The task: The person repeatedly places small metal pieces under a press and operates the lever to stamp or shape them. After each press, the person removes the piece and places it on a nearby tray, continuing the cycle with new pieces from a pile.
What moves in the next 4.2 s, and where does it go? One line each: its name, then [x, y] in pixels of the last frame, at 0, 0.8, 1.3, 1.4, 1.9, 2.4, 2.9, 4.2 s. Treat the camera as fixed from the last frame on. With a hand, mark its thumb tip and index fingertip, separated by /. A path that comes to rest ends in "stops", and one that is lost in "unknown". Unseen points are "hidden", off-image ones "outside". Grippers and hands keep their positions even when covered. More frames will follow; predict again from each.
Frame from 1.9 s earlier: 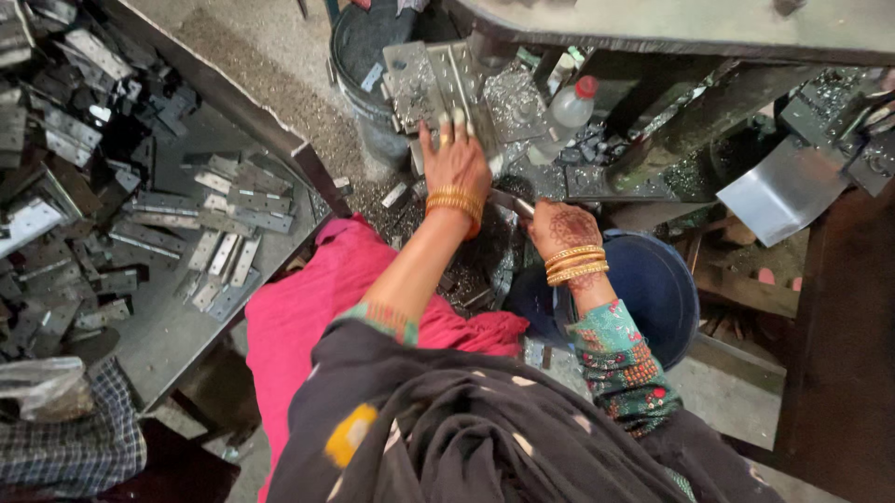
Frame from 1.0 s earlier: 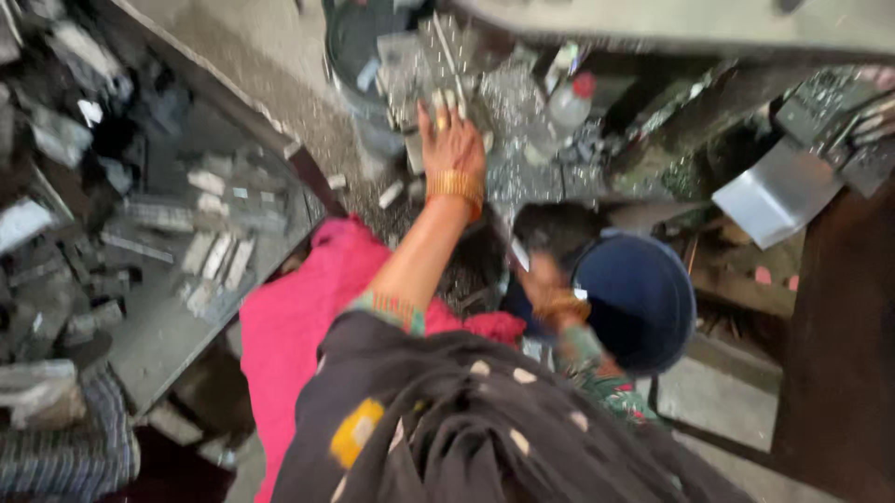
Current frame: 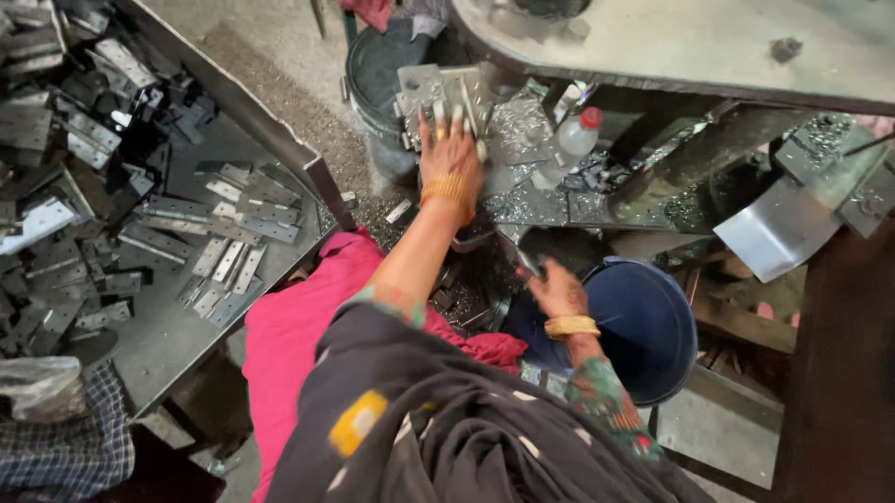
steel hinge: [461, 98] [476, 160] [472, 141] [470, 132] [467, 113] [455, 101] [464, 95] [464, 95]
steel hinge: [220, 260] [220, 260] [220, 260] [220, 260] [220, 260] [220, 260] [225, 253] [467, 141]
left hand: [471, 158]/[463, 140] [482, 186]/[479, 175] [480, 175]/[478, 174] [481, 169]/[475, 168] [476, 148]/[470, 129] [465, 138]/[463, 118] [256, 260]/[213, 239] [484, 171]/[473, 161]
right hand: [520, 276]/[539, 269] [530, 254]/[538, 240] [513, 276]/[536, 290] [524, 273]/[537, 279] [516, 268]/[534, 279] [522, 278]/[526, 277] [537, 276]/[554, 283] [510, 275]/[528, 280]

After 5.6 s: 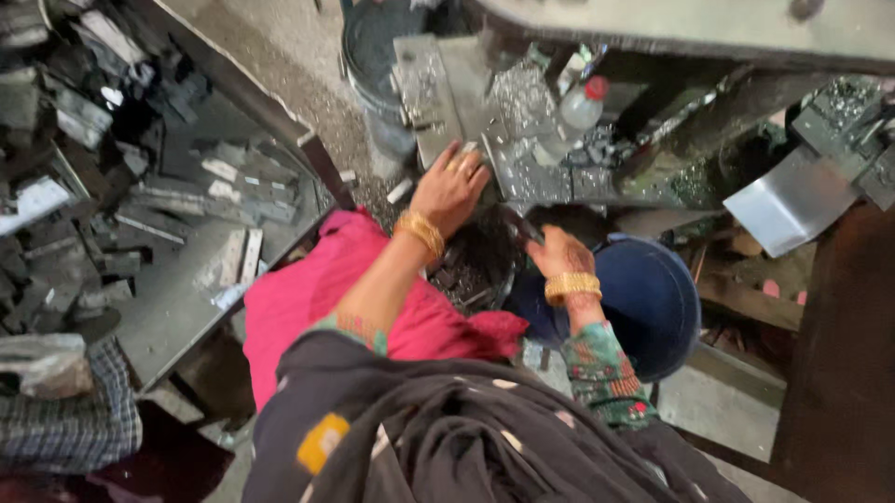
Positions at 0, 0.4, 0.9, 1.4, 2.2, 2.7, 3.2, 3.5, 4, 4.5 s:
bent metal press lever: [523, 228] [522, 226] [520, 243] [524, 240] [530, 230] [528, 238] [528, 247] stops
steel hinge: [473, 154] [468, 114] [469, 110] [470, 110] [461, 72] [460, 60] stops
steel hinge: [243, 257] [243, 257] [243, 257] [243, 257] [243, 257] [226, 260] [263, 224] [458, 120] [473, 113] [462, 99]
left hand: [492, 171]/[499, 159] [496, 141]/[484, 139] [496, 152]/[484, 155] [488, 151]/[483, 154] [476, 117]/[469, 101] [285, 210]/[281, 216] [281, 234]/[254, 215] [468, 151]/[458, 125] [485, 145]/[471, 122] [489, 135]/[479, 105]
right hand: [525, 242]/[544, 242] [523, 241]/[543, 236] [519, 251]/[542, 255] [516, 254]/[533, 265] [524, 255]/[540, 260] [526, 251]/[540, 258] [518, 255]/[534, 262] stops

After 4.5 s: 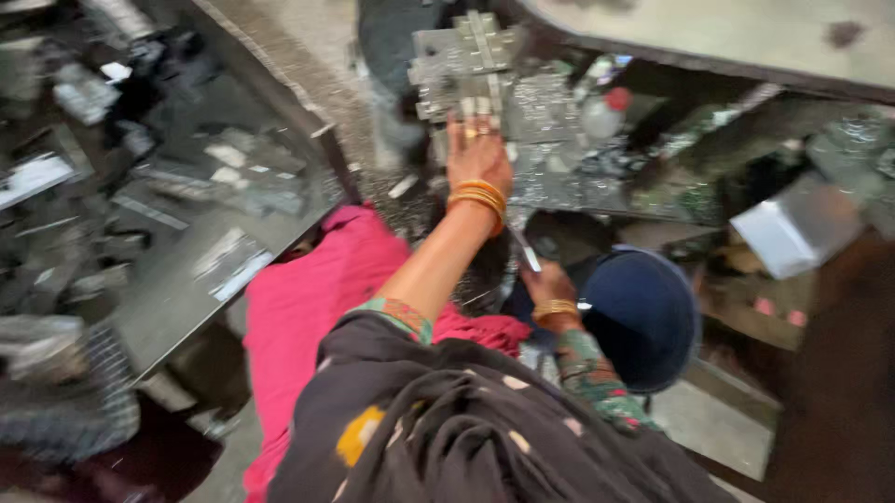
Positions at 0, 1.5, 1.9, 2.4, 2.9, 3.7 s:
steel hinge: [482, 101] [495, 153] [502, 125] [490, 112] [488, 101] [481, 81]
left hand: [502, 138]/[494, 106] [505, 175]/[516, 158] [516, 140]/[503, 119] [504, 145]/[491, 120] [496, 129]/[492, 116] [486, 124]/[484, 112]
right hand: [523, 260]/[536, 263] [527, 245]/[544, 240] [525, 247]/[544, 246] [516, 260]/[530, 267] [522, 256]/[543, 266] [520, 262]/[536, 270]

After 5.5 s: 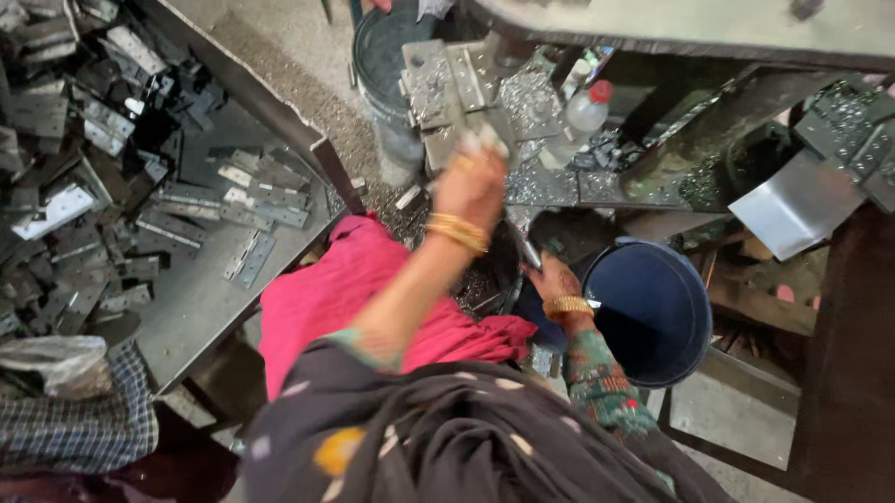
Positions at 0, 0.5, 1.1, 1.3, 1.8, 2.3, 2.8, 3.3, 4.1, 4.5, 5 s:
bent metal press lever: [526, 249] [531, 240] [526, 254] [533, 239] [534, 237] [528, 252] [526, 254] [543, 235] [534, 232] [536, 236] [531, 248]
steel hinge: [482, 142] [479, 122] [480, 120] [480, 118] [470, 99] [469, 75] [468, 73] [520, 111] [481, 122] [475, 110] [472, 91]
left hand: [476, 167]/[475, 156] [492, 150]/[476, 131] [492, 157]/[481, 142] [491, 146]/[480, 128] [479, 137]/[474, 117] [474, 125]/[472, 104] [472, 117]/[472, 93] [510, 140]/[510, 124] [502, 151]/[485, 142] [492, 144]/[481, 135] [489, 130]/[476, 115]
right hand: [524, 265]/[538, 258] [527, 252]/[546, 252] [520, 258]/[538, 262] [528, 262]/[550, 266] [529, 256]/[547, 261] [527, 263]/[549, 266] [520, 262]/[536, 268] [537, 235]/[548, 230] [533, 249]/[550, 240] [530, 255]/[547, 260] [524, 255]/[543, 260]

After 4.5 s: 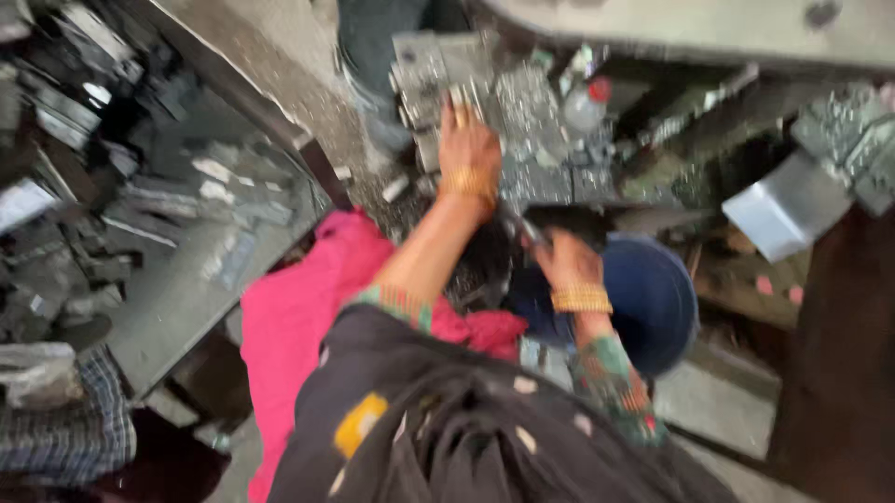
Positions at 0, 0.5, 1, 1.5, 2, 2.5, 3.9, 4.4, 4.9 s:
bent metal press lever: [527, 231] [522, 243] [520, 242] [535, 239] [532, 245] [515, 240] [515, 247] [523, 236] [540, 224]
steel hinge: [468, 103] [466, 84] [460, 62] [461, 60] [461, 60] [461, 60] [461, 60] hidden hidden
steel hinge: hidden hidden hidden [234, 200] [263, 220] [256, 120] [467, 97] [463, 77] [479, 119]
left hand: [484, 138]/[472, 127] [481, 123]/[467, 106] [480, 110]/[471, 93] [270, 212]/[248, 193] [268, 212]/[249, 209] [266, 163]/[261, 147] [475, 125]/[462, 105] [466, 124]/[463, 103] [488, 156]/[473, 127]
right hand: [521, 251]/[538, 255] [515, 251]/[533, 255] [516, 250]/[532, 256] [534, 262]/[550, 263] [528, 261]/[547, 258] [510, 254]/[525, 251] [515, 254]/[522, 255] [514, 256]/[532, 260] [534, 234]/[550, 225]

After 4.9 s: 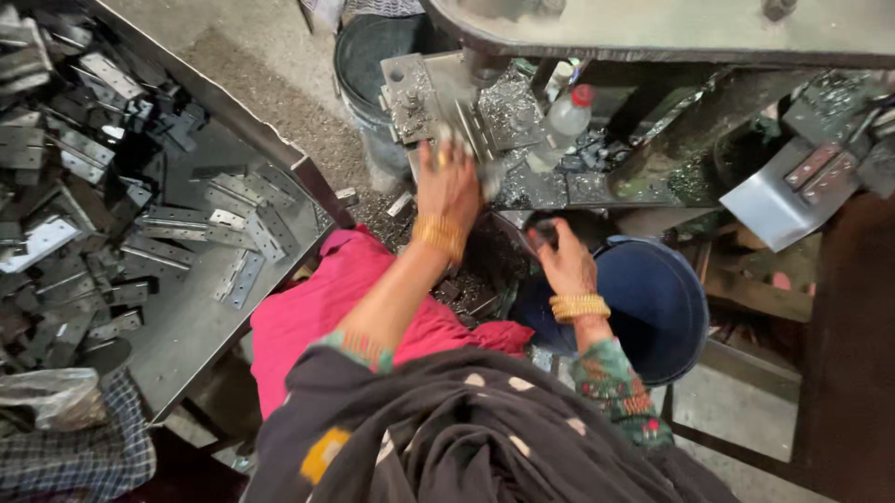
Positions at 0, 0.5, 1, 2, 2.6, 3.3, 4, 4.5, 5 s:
bent metal press lever: [538, 231] [532, 233] [522, 230] [518, 255] [536, 245] [536, 244] [520, 250] [520, 230] [523, 237]
steel hinge: [471, 133] [467, 126] [467, 131] [454, 100] [453, 85] stops
steel hinge: [270, 233] [270, 233] [270, 233] [270, 233] [270, 233] [282, 225] [368, 199] [472, 138] [470, 134]
left hand: [482, 167]/[466, 141] [478, 146]/[472, 138] [480, 153]/[474, 148] [463, 131]/[454, 120] [404, 173]/[399, 157] [297, 228]/[265, 223] [359, 217]/[369, 194] [480, 171]/[475, 170] [478, 159]/[470, 155]
right hand: [533, 240]/[549, 230] [532, 236]/[540, 233] [531, 246]/[546, 239] [517, 260]/[533, 264] [534, 270]/[552, 276] [540, 268]/[556, 267] [517, 263]/[533, 263] [527, 254]/[543, 246] [520, 259]/[538, 260]

